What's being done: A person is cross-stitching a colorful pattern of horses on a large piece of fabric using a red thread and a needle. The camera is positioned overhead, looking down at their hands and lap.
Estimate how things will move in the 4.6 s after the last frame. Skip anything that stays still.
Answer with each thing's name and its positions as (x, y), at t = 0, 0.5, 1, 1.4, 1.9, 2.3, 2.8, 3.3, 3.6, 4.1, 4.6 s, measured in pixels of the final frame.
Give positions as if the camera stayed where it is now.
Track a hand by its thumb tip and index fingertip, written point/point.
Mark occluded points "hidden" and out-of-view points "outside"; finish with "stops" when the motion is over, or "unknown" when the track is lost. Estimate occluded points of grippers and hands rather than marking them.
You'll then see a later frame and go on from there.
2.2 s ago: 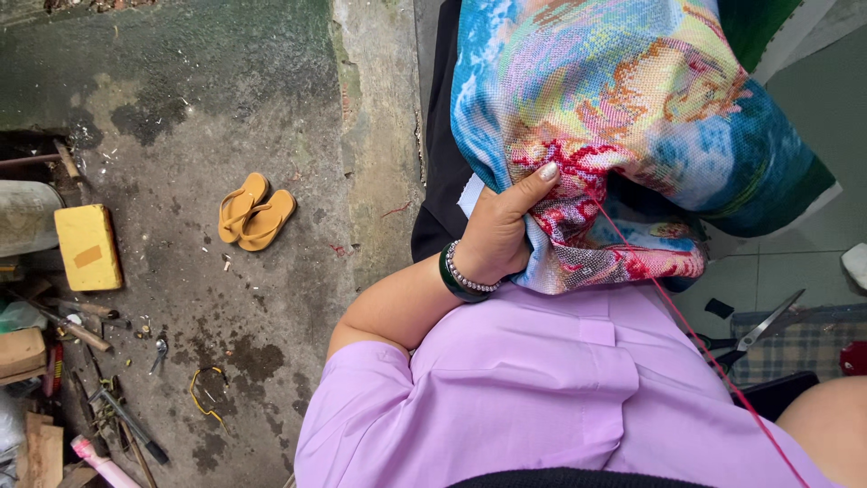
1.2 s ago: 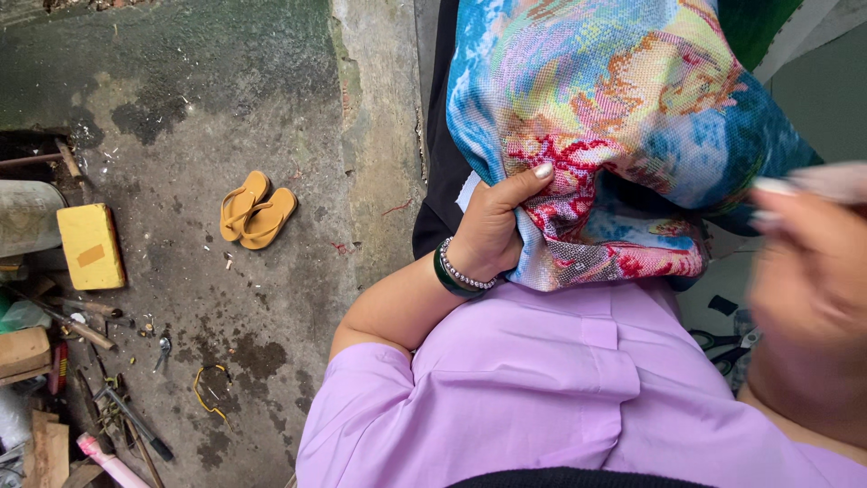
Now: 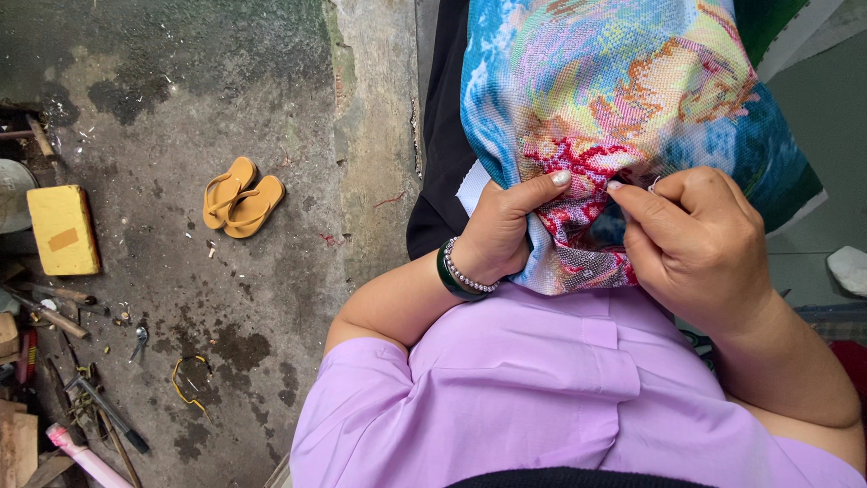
colorful cross-stitch fabric: (619, 122) (619, 122) (617, 122) (619, 121) (624, 120) (645, 124) (637, 123) (636, 128) (636, 124) (643, 122) (652, 128)
needle with red thread: (608, 184) (609, 186) (614, 183) (621, 180) (631, 175) (632, 189) (625, 198) (618, 203) (623, 192) (631, 187) (639, 185)
left hand: (568, 179)/(574, 141) (571, 182)/(573, 144) (578, 187)/(580, 142) (579, 191)/(580, 140) (572, 190)/(582, 143) (570, 188)/(579, 142) (587, 204)/(589, 148) (591, 208)/(597, 158) (563, 171)/(581, 139) (541, 175)/(578, 150) (572, 234)/(591, 175)
right hand: (640, 207)/(617, 190) (645, 205)/(617, 185) (657, 208)/(638, 203) (633, 201)/(637, 214) (641, 178)/(644, 165) (639, 195)/(645, 184) (662, 200)/(638, 191) (656, 199)/(627, 197) (653, 184)/(630, 187) (658, 177)/(637, 177) (656, 179)/(647, 176)

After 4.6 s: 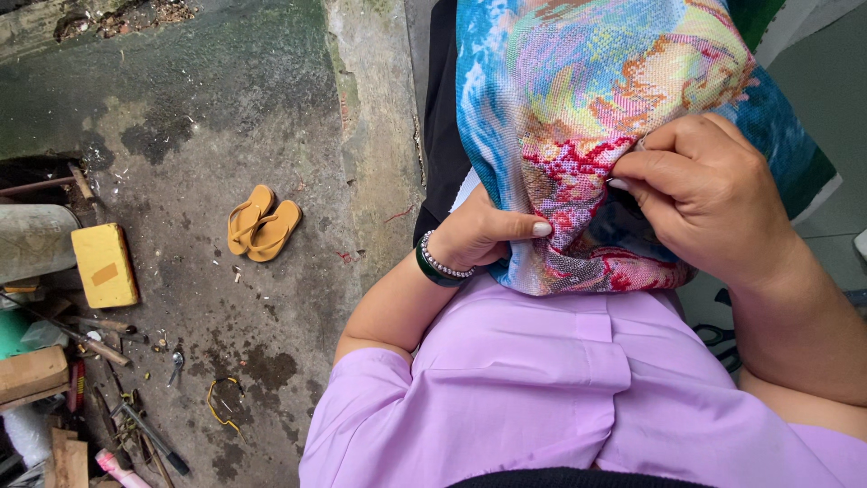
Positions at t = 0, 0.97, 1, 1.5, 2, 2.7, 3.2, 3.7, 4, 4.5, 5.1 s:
needle with red thread: (607, 178) (592, 188) (591, 188) (591, 186) (592, 190) (591, 192) (597, 189) (595, 189) (593, 190) stops
left hand: (548, 229)/(564, 172) (563, 199)/(569, 146) (563, 199)/(569, 147) (564, 199)/(570, 152) (564, 202)/(570, 149) (565, 202)/(568, 148) (562, 203)/(568, 152) (559, 197)/(570, 153) stops
right hand: (623, 170)/(612, 168) (621, 187)/(596, 182) (621, 185)/(596, 182) (627, 178)/(594, 180) (608, 181)/(596, 185) (607, 187)/(596, 187) (631, 181)/(603, 180) (636, 185)/(606, 185) (630, 190)/(600, 187) (629, 194)/(597, 186) (614, 187)/(595, 183)

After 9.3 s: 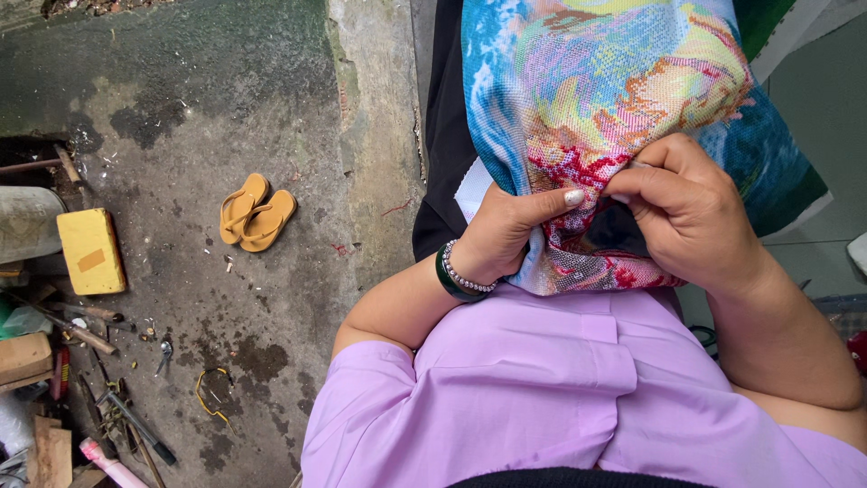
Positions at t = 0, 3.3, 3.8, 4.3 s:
colorful cross-stitch fabric: (616, 122) (600, 116) (583, 94) (590, 105)
needle with red thread: (603, 194) hidden (663, 169) (663, 169)
left hand: (582, 197)/(581, 148) (478, 183)/(501, 139) (444, 124)/(444, 111) (412, 170)/(406, 163)
right hand: (623, 187)/(607, 188) (758, 100)/(758, 77) (696, 11)/outside (524, 209)/(500, 203)

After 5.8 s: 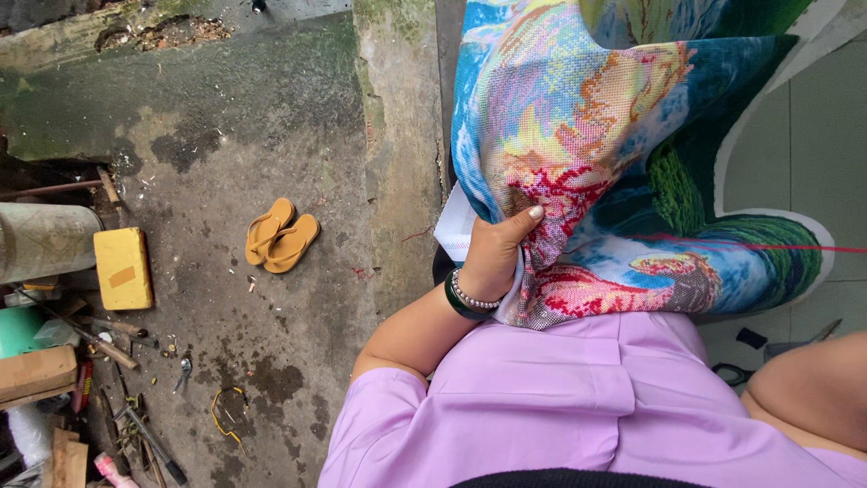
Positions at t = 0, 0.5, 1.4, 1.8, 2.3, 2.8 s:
left hand: (542, 204)/(532, 181) (546, 208)/(536, 187) (552, 219)/(543, 193) stops

